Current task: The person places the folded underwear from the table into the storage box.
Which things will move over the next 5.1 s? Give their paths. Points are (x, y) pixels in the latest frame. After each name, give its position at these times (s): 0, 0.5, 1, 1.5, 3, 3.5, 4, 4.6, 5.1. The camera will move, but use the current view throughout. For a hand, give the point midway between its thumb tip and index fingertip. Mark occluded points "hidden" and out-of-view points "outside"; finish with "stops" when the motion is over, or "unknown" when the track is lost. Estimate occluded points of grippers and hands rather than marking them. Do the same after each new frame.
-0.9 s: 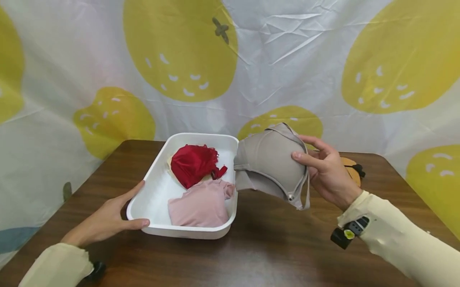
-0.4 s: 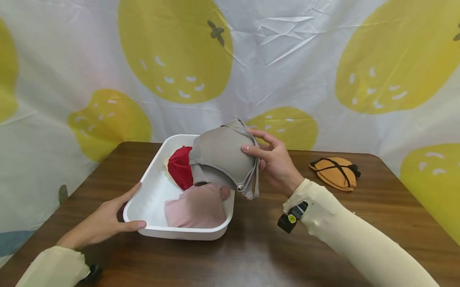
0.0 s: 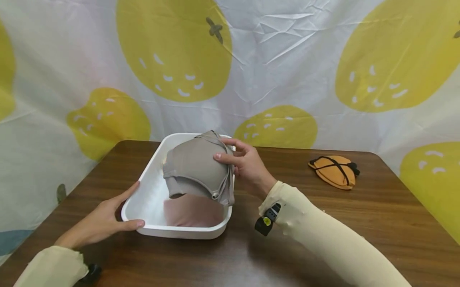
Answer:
gray folded bra: (198, 167) (182, 195) (179, 200) stops
right hand: (220, 149) (194, 177) (194, 184) (196, 186) (297, 151) (319, 150) (338, 156) (337, 157) (340, 164)

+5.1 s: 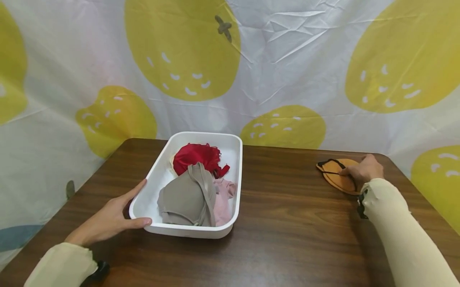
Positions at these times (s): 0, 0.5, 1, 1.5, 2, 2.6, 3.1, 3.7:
orange folded bra with black straps: (342, 175) (344, 178) (341, 174) (335, 164) (321, 164) (299, 165) (275, 165) (244, 160)
right hand: (349, 165) (345, 165) (340, 157) (335, 148) (322, 146) (298, 146) (278, 147) (247, 143)

